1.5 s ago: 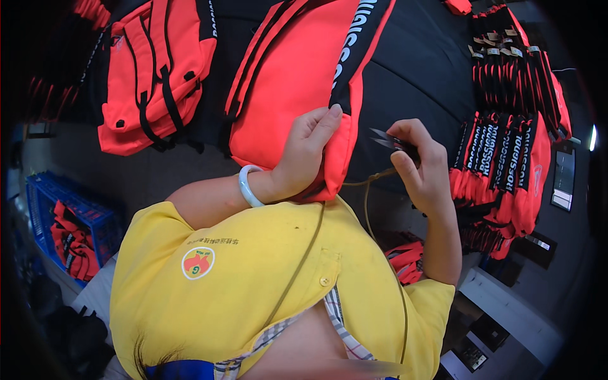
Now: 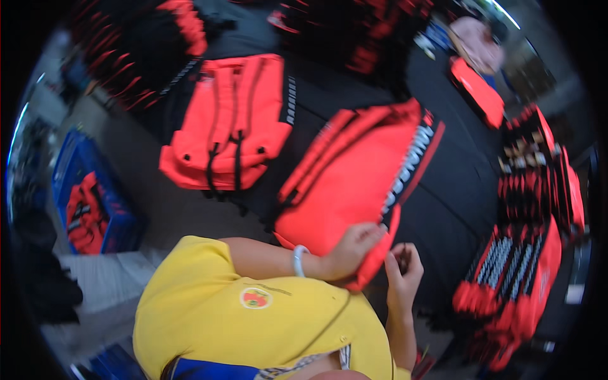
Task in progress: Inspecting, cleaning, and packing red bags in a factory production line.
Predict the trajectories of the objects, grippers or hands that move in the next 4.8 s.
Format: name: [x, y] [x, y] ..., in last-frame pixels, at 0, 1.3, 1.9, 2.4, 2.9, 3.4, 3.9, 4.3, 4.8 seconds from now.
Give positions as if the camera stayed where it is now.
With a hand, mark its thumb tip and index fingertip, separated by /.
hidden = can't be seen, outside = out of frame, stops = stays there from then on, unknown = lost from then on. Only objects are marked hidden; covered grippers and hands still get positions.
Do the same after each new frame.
red Rossignol backpack: [351, 180] [378, 176] [375, 183] [373, 188] [373, 179] [376, 179] [372, 180] [367, 181] [362, 187]
thread snips on a cord: [403, 260] [395, 252] [398, 254] [399, 251] [395, 248] [394, 247] [394, 248] [398, 248] [399, 247]
right hand: [388, 254]/[393, 258] [381, 250]/[384, 251] [384, 255]/[385, 251] [384, 248]/[385, 250] [378, 246]/[384, 253] [378, 244]/[383, 252] [378, 247]/[383, 252] [382, 246]/[387, 250] [386, 249]/[390, 241]

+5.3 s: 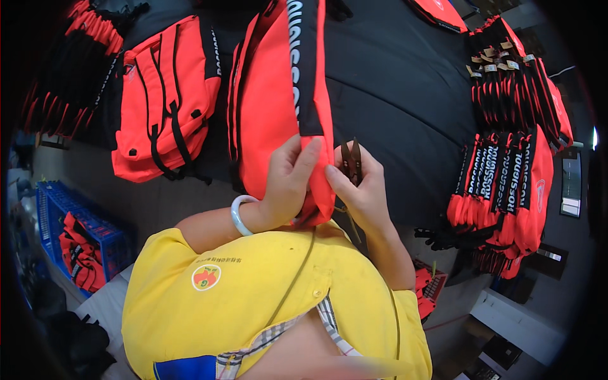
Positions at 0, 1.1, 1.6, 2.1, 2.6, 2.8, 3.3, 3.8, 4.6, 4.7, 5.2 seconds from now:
red Rossignol backpack: [280, 90] [283, 113] [282, 112] [283, 115] [281, 111] [263, 107] [251, 111] [260, 107] [260, 96] [274, 98] [304, 100]
thread snips on a cord: [351, 163] [359, 176] [363, 169] [354, 174] [376, 152] [381, 125] [385, 145] [389, 131] [370, 146] [371, 148] [386, 166]
left hand: [312, 138]/[323, 157] [328, 165]/[333, 177] [327, 165]/[332, 176] [327, 167]/[335, 176] [347, 162]/[346, 161] [352, 147]/[351, 153] [355, 143]/[347, 162] [354, 144]/[339, 180] [342, 151]/[340, 169] [341, 150]/[343, 166] [360, 166]/[361, 176]
right hand: [328, 168]/[338, 169] [361, 181]/[372, 169] [364, 176]/[378, 169] [357, 179]/[375, 177] [356, 154]/[359, 157] [369, 130]/[367, 132] [359, 149]/[360, 146] [371, 137]/[366, 131] [354, 148]/[348, 149] [349, 148]/[352, 163] [371, 166]/[373, 180]

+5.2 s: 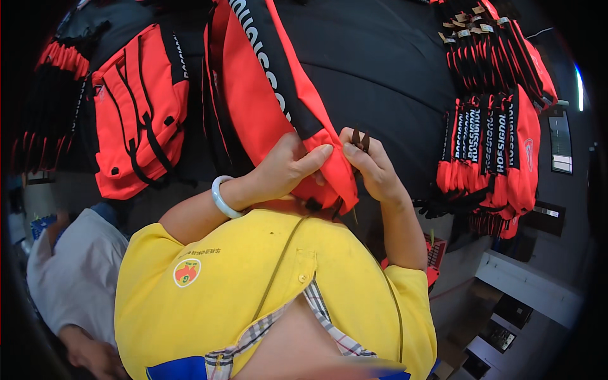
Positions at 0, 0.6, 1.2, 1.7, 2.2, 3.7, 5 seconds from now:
red Rossignol backpack: [266, 90] [267, 95] [273, 98] [271, 96] [267, 95] [275, 110] [273, 113]
thread snips on a cord: [360, 142] [388, 154] [390, 150] [387, 151] [420, 144] [363, 156] [356, 154]
left hand: [333, 147]/[336, 157] [344, 142]/[338, 161] [342, 145]/[337, 166] [339, 143]/[339, 160] [335, 147]/[335, 168] [338, 151]/[332, 179] [336, 151]/[334, 178]
right hand: [344, 145]/[349, 159] [358, 149]/[358, 138] [370, 142]/[366, 140] [356, 151]/[358, 141] [382, 141]/[377, 146] [366, 161]/[380, 151] [368, 158]/[383, 156]

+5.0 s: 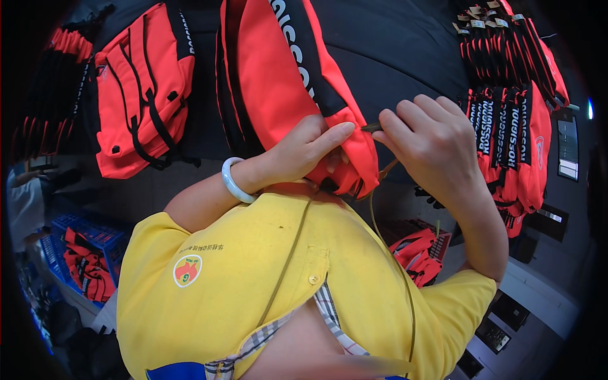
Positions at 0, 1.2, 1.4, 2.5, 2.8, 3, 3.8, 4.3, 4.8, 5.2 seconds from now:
red Rossignol backpack: [285, 81] [278, 79] [277, 78] [283, 79] [280, 78] [282, 77] [294, 79] [296, 86] stops
thread snips on a cord: [374, 127] [373, 129] [370, 130] [382, 131] [454, 154] [439, 149] [392, 132] [389, 137] [403, 147] [392, 144]
left hand: [352, 123]/[348, 154] [346, 125]/[342, 157] [344, 124]/[341, 157] [352, 126]/[345, 155] [351, 129]/[339, 160] [353, 128]/[343, 159] [360, 139]/[345, 169] [352, 142]/[348, 163] [356, 142]/[354, 158] [359, 141]/[349, 165]
right hand: [386, 132]/[402, 130] [379, 135]/[399, 131] [379, 136]/[398, 132] [372, 129]/[372, 122] [414, 159]/[418, 167] [412, 140]/[407, 144] [366, 141]/[371, 140] [365, 142]/[365, 150] [378, 144]/[382, 139] [397, 152]/[410, 136]

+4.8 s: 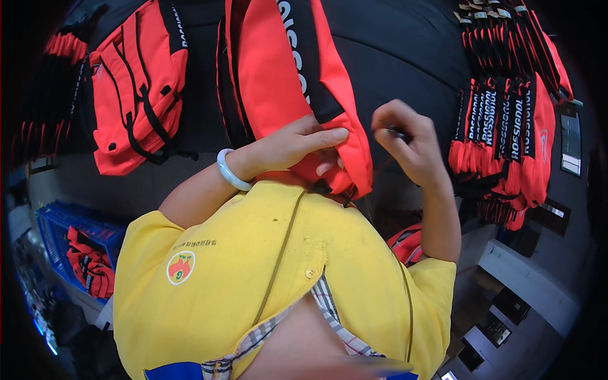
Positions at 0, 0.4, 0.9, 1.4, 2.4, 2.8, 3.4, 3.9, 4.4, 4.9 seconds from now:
red Rossignol backpack: [288, 74] [288, 74] [290, 75] [292, 75] [291, 75] [291, 70] [288, 65] [285, 71] [286, 71] [286, 60]
thread snips on a cord: [401, 136] [388, 133] [378, 132] [381, 132] [380, 126] [426, 118] [417, 148] [404, 137] [409, 142] [429, 126]
left hand: [349, 131]/[348, 148] [353, 130]/[343, 155] [355, 128]/[346, 152] [355, 128]/[346, 154] [356, 128]/[348, 152] [358, 128]/[347, 154] [365, 116]/[361, 138] [362, 119]/[355, 141] [365, 118]/[360, 140] [367, 111]/[357, 137]
right hand: [373, 133]/[378, 128] [394, 141]/[407, 125] [392, 137]/[403, 129] [393, 139]/[405, 129] [394, 131]/[404, 121] [400, 122]/[410, 105] [413, 148]/[417, 144] [404, 140]/[408, 138] [411, 146]/[414, 144] [426, 133]/[429, 129]

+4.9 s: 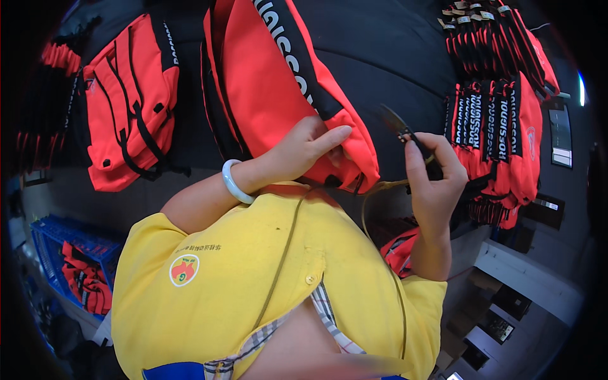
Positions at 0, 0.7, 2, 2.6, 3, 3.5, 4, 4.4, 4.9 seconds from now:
red Rossignol backpack: [273, 81] [294, 100] [290, 110] [287, 107] [305, 82] [308, 80] [297, 85] [298, 81] [296, 90]
thread snips on a cord: [410, 138] [438, 188] hidden hidden hidden hidden hidden hidden hidden
left hand: [350, 128]/[343, 152] [209, 87]/[220, 92] [214, 160]/[216, 155] [212, 120]/[221, 118] [224, 101]/[254, 87] [232, 97]/[267, 91] [227, 107]/[247, 98] [245, 117]/[246, 108] [226, 104]/[252, 100]
right hand: [408, 145]/[410, 141] [438, 194]/[435, 189] [432, 370]/[382, 372] [333, 163]/[311, 156] [359, 145]/[337, 136] [358, 145]/[335, 138] [357, 151]/[337, 143] [352, 155]/[331, 148] [366, 158]/[345, 150]

